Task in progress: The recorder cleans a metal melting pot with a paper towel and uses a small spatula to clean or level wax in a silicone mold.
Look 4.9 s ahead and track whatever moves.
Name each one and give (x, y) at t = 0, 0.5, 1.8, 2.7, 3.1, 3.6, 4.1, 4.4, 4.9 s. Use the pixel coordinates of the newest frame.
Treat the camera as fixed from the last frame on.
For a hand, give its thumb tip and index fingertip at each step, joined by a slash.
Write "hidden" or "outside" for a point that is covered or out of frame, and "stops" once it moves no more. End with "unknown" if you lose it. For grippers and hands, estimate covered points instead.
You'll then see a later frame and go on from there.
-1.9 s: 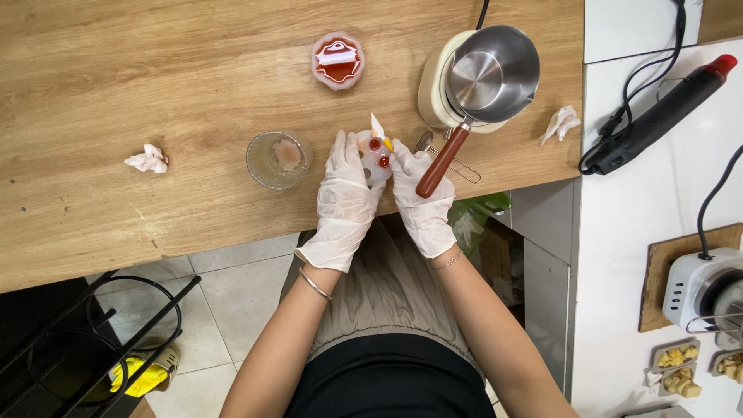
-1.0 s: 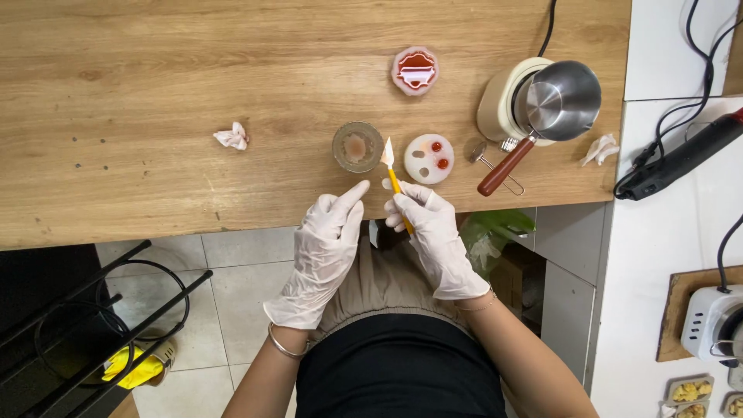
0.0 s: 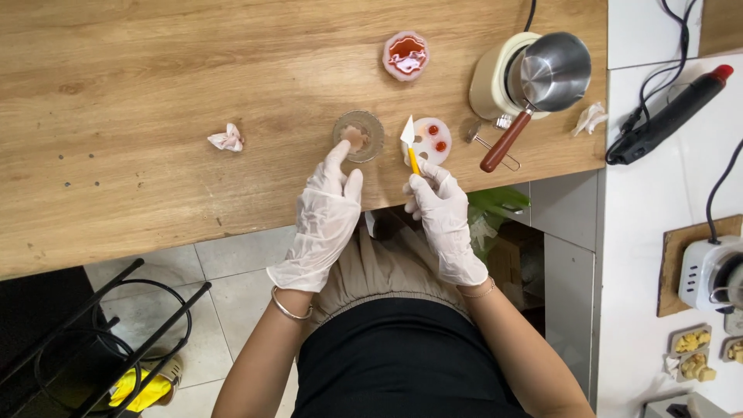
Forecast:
small spatula with yellow handle: (413, 159) (468, 155) (454, 129) (440, 185) (418, 175) (391, 172) (419, 172) (473, 164) (462, 145)
left hand: (360, 175)/(346, 139) (424, 192)/(412, 149) (434, 155)/(422, 114) (439, 195)/(376, 105) (380, 220)/(382, 203) (373, 192)/(383, 149) (366, 184)/(351, 140) (409, 190)/(404, 165) (425, 187)/(411, 133)
right hand: (414, 180)/(411, 166) (471, 169)/(467, 164) (460, 145)/(461, 127) (458, 204)/(443, 192) (432, 197)/(424, 181) (397, 194)/(398, 172) (424, 192)/(421, 181) (473, 184)/(474, 162) (464, 162)/(462, 139)

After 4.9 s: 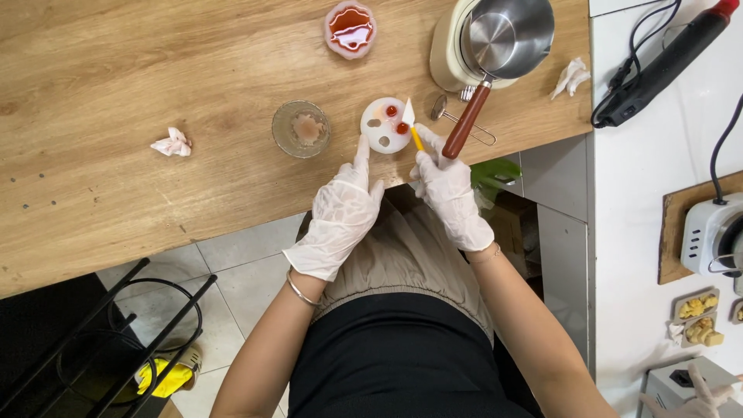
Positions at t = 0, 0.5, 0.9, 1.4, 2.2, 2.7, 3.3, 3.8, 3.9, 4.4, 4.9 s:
small spatula with yellow handle: (416, 137) (397, 156) (396, 156) (393, 153) (383, 141) (378, 140) (395, 157) (433, 177) (433, 174) (427, 167) (424, 165)
left hand: (379, 186)/(357, 131) (377, 162)/(364, 111) (375, 159)/(362, 109) (374, 159)/(363, 109) (373, 160)/(363, 107) (373, 178)/(358, 123) (368, 175)/(349, 142) (377, 126)/(369, 107) (369, 125)/(368, 109) (368, 125)/(362, 126) (293, 146)/(295, 109)
right hand: (418, 156)/(417, 130) (403, 173)/(399, 150) (403, 172)/(402, 150) (398, 166)/(396, 149) (386, 158)/(383, 139) (386, 156)/(380, 141) (402, 177)/(397, 155) (439, 197)/(435, 176) (440, 195)/(435, 174) (433, 186)/(427, 168) (431, 184)/(425, 165)

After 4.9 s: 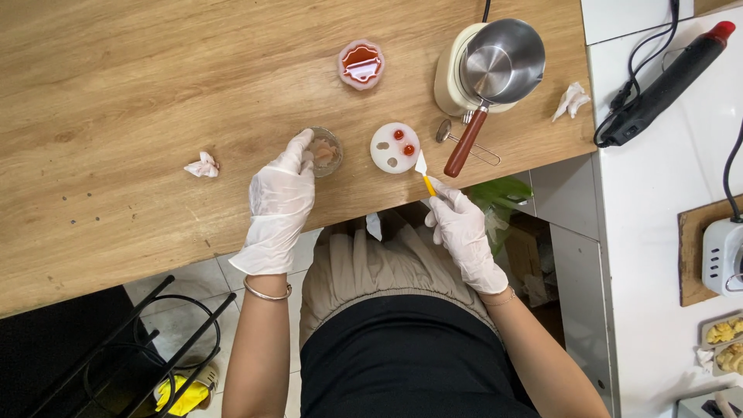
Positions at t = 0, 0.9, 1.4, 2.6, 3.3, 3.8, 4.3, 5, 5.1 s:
small spatula with yellow handle: (427, 182) (446, 149) (426, 138) (414, 124) (402, 117) (407, 122) (398, 163) (340, 172) (339, 175)
left hand: (306, 165)/(309, 132) (405, 209)/(362, 147) (415, 174)/(365, 126) (404, 169)/(367, 136) (384, 92)/(378, 100) (372, 77)/(378, 93) (336, 160)/(342, 128) (275, 240)/(283, 218) (279, 230)/(293, 213)
right hand: (433, 199)/(428, 183) (455, 168)/(455, 156) (432, 154)/(432, 138) (423, 132)/(419, 136) (416, 125)/(408, 124) (418, 130)/(409, 122) (411, 175)/(402, 165) (377, 184)/(347, 162) (377, 189)/(346, 167)

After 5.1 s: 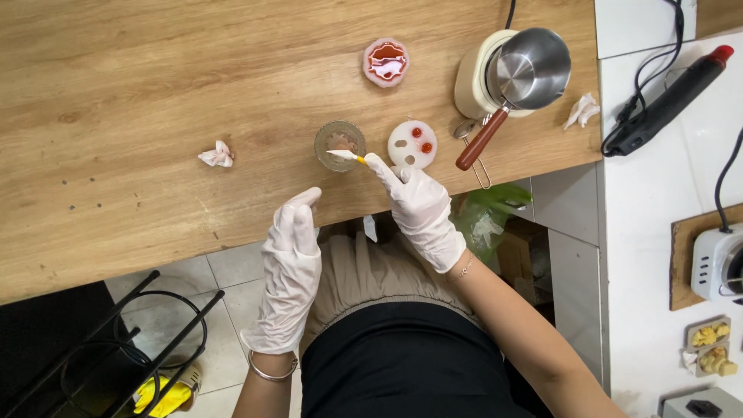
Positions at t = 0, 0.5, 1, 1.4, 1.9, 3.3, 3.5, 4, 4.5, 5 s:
small spatula with yellow handle: (359, 159) (459, 193) (439, 173) (435, 173) (431, 170) (464, 124) (453, 125) (433, 112) stops
steel melting pot with wooden handle: (531, 70) (528, 59) (524, 59) (529, 60) (529, 60) (529, 60) (535, 55) (543, 53) stops
left hand: (303, 209)/(315, 193) (496, 134)/(478, 113) (522, 173)/(509, 145) (407, 199)/(396, 189) (405, 189)/(368, 145) (411, 162)/(383, 129) (421, 124)/(400, 99) (396, 85)/(392, 93) (393, 81)/(414, 105) (399, 74)/(412, 96)
right hand: (395, 175)/(368, 150) (459, 214)/(461, 190) (464, 200)/(457, 185) (440, 193)/(438, 177) (436, 188)/(432, 172) (467, 146)/(474, 121) (463, 142)/(462, 124) (444, 130)/(447, 124) (438, 128)/(439, 123) (444, 125)/(436, 110)

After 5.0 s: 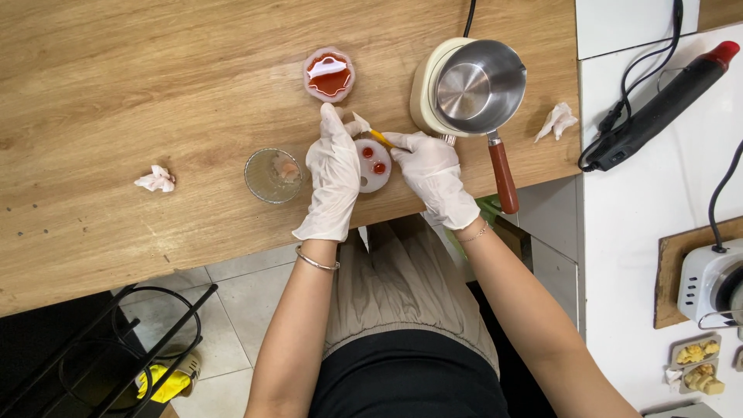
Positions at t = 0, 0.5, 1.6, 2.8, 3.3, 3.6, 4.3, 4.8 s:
small spatula with yellow handle: (377, 136) (298, 195) (411, 156) (362, 134) (354, 139) (348, 146) (345, 146) (341, 154)
left hand: (327, 106)/(356, 120) (199, 230)/(229, 176) (364, 190)/(337, 155) (336, 210)/(314, 191) (351, 211)/(324, 183) (360, 211)/(332, 182) (373, 206)/(338, 178) (382, 206)/(337, 174)
right hand: (393, 152)/(385, 134) (328, 218)/(310, 191) (425, 173)/(420, 156) (388, 143)/(374, 132) (381, 150)/(371, 135) (377, 143)/(377, 139) (369, 134)/(372, 130) (358, 138)/(361, 134)

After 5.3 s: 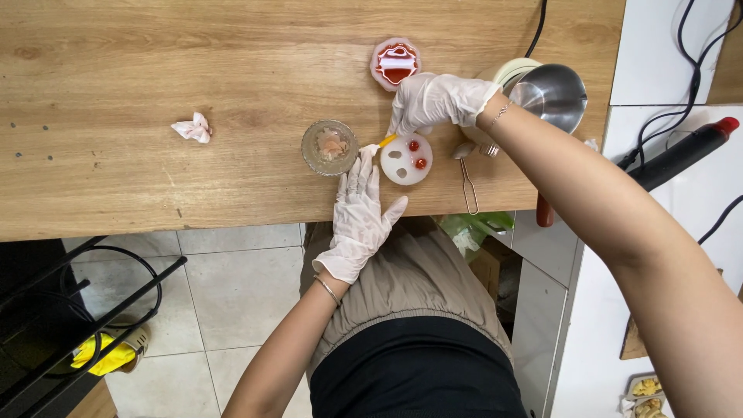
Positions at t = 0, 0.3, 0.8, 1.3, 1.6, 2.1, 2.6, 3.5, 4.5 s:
small spatula with yellow handle: (387, 140) (396, 136) (359, 160) (357, 186) (386, 217) (384, 178) (376, 173) (359, 192) (312, 145)
clear glass cup with wax scraps: (330, 147) (330, 147) (330, 147) (330, 159) (300, 132) (286, 110) stops
left hand: (404, 200)/(370, 159) (410, 208)/(379, 161) (353, 215)/(339, 174) (353, 193)/(311, 125) (327, 159)/(273, 87) (309, 164)/(288, 137) (358, 205)/(341, 158) (336, 182)/(333, 152) (274, 133)/(259, 93)
right hand: (406, 134)/(394, 130) (419, 131)/(407, 123) (392, 180)/(367, 156) (381, 211)/(370, 187) (389, 240)/(392, 218) (387, 205)/(391, 187) (387, 196)/(387, 175) (366, 218)/(365, 200) (322, 168)/(331, 138)

